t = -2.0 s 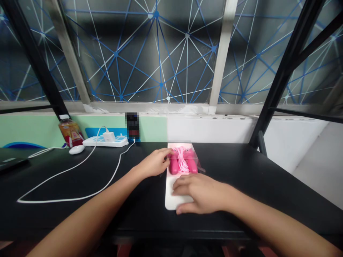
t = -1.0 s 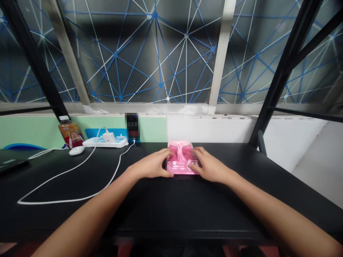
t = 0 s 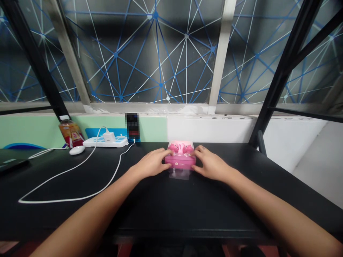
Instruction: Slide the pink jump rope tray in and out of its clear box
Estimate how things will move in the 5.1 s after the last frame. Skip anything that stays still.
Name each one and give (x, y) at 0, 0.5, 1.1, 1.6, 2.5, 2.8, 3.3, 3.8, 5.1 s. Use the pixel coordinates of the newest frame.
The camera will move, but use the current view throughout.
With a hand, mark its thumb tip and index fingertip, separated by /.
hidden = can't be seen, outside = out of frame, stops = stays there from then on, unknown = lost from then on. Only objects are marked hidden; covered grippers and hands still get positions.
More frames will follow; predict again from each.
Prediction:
pink jump rope on cardboard tray: (181, 156) (179, 155) (179, 157) (179, 157) (179, 162) (185, 180) (188, 183) (184, 182) (185, 175)
left hand: (171, 164)/(173, 157) (170, 161)/(174, 154) (171, 163)/(176, 158) (166, 163)/(177, 158) (173, 157)/(171, 154) (175, 150)/(171, 148) (178, 166)/(175, 161) (175, 166)/(172, 164) (168, 156)/(173, 154)
right hand: (194, 167)/(190, 157) (189, 175)/(187, 167) (192, 163)/(184, 154) (192, 164)/(184, 156) (189, 189)/(190, 193) (200, 225)/(190, 227) (193, 170)/(192, 162) (190, 165)/(191, 162) (183, 181)/(175, 172)

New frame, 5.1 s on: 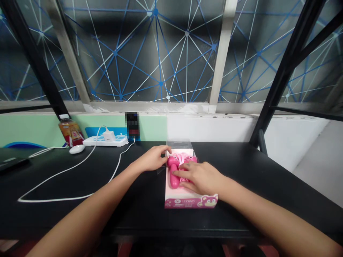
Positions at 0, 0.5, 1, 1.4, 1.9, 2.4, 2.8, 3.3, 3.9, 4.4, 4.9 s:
pink jump rope on cardboard tray: (184, 177) (185, 175) (183, 162) (182, 162) (180, 159) (180, 158) (181, 159) (180, 160) (181, 160) (179, 162) (181, 178)
clear plastic box: (180, 148) (182, 150) (183, 152) (182, 154) (180, 155) (180, 155) (181, 156) (180, 156) (181, 155) (180, 153) (179, 147)
left hand: (167, 157)/(171, 155) (169, 159)/(177, 153) (171, 162)/(178, 159) (176, 172)/(178, 161) (169, 164)/(174, 160) (170, 168)/(177, 159) (174, 166)/(177, 161) (169, 166)/(177, 161) (173, 164)/(178, 161) (173, 163)/(177, 160) (173, 152)/(171, 150)
right hand: (181, 184)/(173, 174) (184, 228)/(175, 203) (189, 196)/(179, 185) (192, 170)/(187, 154) (197, 167)/(191, 160) (194, 171)/(188, 169) (193, 171)/(188, 166) (195, 168)/(184, 158) (192, 164)/(185, 160) (189, 189)/(181, 179) (191, 221)/(176, 226)

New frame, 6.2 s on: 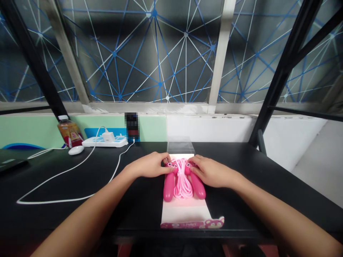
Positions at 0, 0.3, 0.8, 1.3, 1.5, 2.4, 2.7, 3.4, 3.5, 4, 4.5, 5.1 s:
pink jump rope on cardboard tray: (184, 187) (183, 186) (180, 181) (180, 181) (180, 176) (180, 174) (180, 162) (175, 156) stops
left hand: (175, 170)/(171, 166) (174, 169)/(170, 165) (173, 165)/(169, 160) (167, 152)/(171, 146) (164, 152)/(167, 150) (166, 157)/(173, 156) (167, 159)/(172, 159) (166, 164)/(168, 157) (166, 163)/(168, 158) (162, 166)/(169, 159) (167, 163)/(171, 157) (170, 162)/(171, 158)
right hand: (191, 168)/(188, 166) (189, 166)/(187, 158) (176, 196)/(166, 175) (176, 190)/(168, 176) (176, 190)/(168, 174) (174, 232)/(165, 207) (179, 199)/(170, 181) (187, 164)/(186, 153) (188, 165)/(187, 155) (196, 167)/(189, 159) (189, 164)/(185, 163) (189, 168)/(185, 165)

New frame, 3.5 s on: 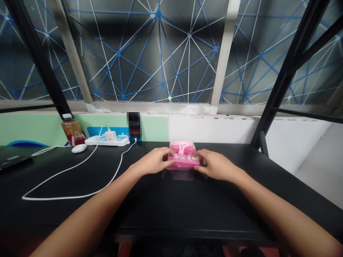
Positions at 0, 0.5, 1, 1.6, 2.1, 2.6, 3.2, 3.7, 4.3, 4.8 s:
pink jump rope on cardboard tray: (183, 156) (184, 156) (184, 155) (184, 156) (184, 156) (185, 157) (185, 157) (187, 159) (186, 161) (185, 171)
left hand: (174, 162)/(176, 158) (170, 165)/(176, 159) (175, 163)/(179, 156) (178, 161)/(179, 158) (174, 164)/(181, 157) (168, 164)/(179, 158) (178, 159)/(182, 159) (179, 158)/(181, 157) (179, 159)/(180, 156) (177, 152)/(174, 150)
right hand: (196, 165)/(194, 155) (203, 167)/(196, 159) (197, 164)/(192, 163) (197, 168)/(192, 165) (197, 164)/(189, 157) (202, 167)/(189, 157) (198, 163)/(191, 160) (198, 166)/(192, 160) (197, 190)/(187, 163) (200, 206)/(187, 210)

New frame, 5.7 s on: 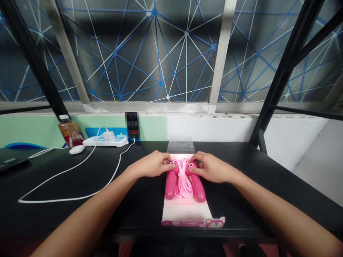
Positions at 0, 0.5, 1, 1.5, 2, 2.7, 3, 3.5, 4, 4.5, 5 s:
pink jump rope on cardboard tray: (184, 187) (185, 186) (182, 182) (183, 178) (183, 169) (181, 159) stops
clear plastic box: (181, 146) (181, 146) (181, 146) (180, 144) (180, 146) (181, 147) (180, 150) (182, 153) stops
left hand: (177, 167)/(172, 167) (176, 171)/(173, 169) (174, 167)/(170, 162) (169, 153)/(172, 146) (166, 155)/(171, 155) (167, 156)/(174, 156) (169, 158)/(175, 158) (173, 163)/(175, 157) (169, 165)/(175, 158) (172, 163)/(175, 158) (175, 165)/(179, 159)
right hand: (191, 170)/(191, 165) (193, 167)/(192, 166) (180, 190)/(174, 173) (180, 189)/(171, 179) (181, 175)/(174, 164) (177, 193)/(171, 178) (191, 171)/(182, 163) (195, 165)/(192, 155) (199, 166)/(194, 157) (195, 175)/(191, 169) (195, 166)/(187, 158)

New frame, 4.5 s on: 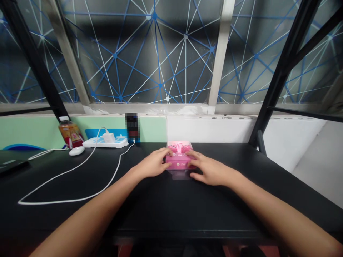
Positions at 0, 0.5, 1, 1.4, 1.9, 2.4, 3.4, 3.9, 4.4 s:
pink jump rope on cardboard tray: (180, 156) (180, 158) (180, 158) (182, 160) (181, 164) (179, 179) (183, 181) (179, 179) (179, 176)
clear plastic box: (180, 153) (180, 155) (180, 155) (182, 155) (182, 152) (179, 147) stops
left hand: (170, 163)/(174, 159) (173, 165)/(178, 159) (167, 166)/(177, 160) (172, 162)/(179, 162) (173, 160)/(176, 156) (171, 151)/(171, 149) (173, 165)/(173, 162) (173, 163)/(170, 159) (173, 163)/(169, 159)
right hand: (193, 175)/(189, 170) (193, 167)/(185, 158) (197, 167)/(184, 158) (193, 164)/(187, 161) (189, 188)/(181, 192) (201, 227)/(180, 213) (193, 164)/(190, 162) (181, 217)/(170, 189) (190, 217)/(174, 185)

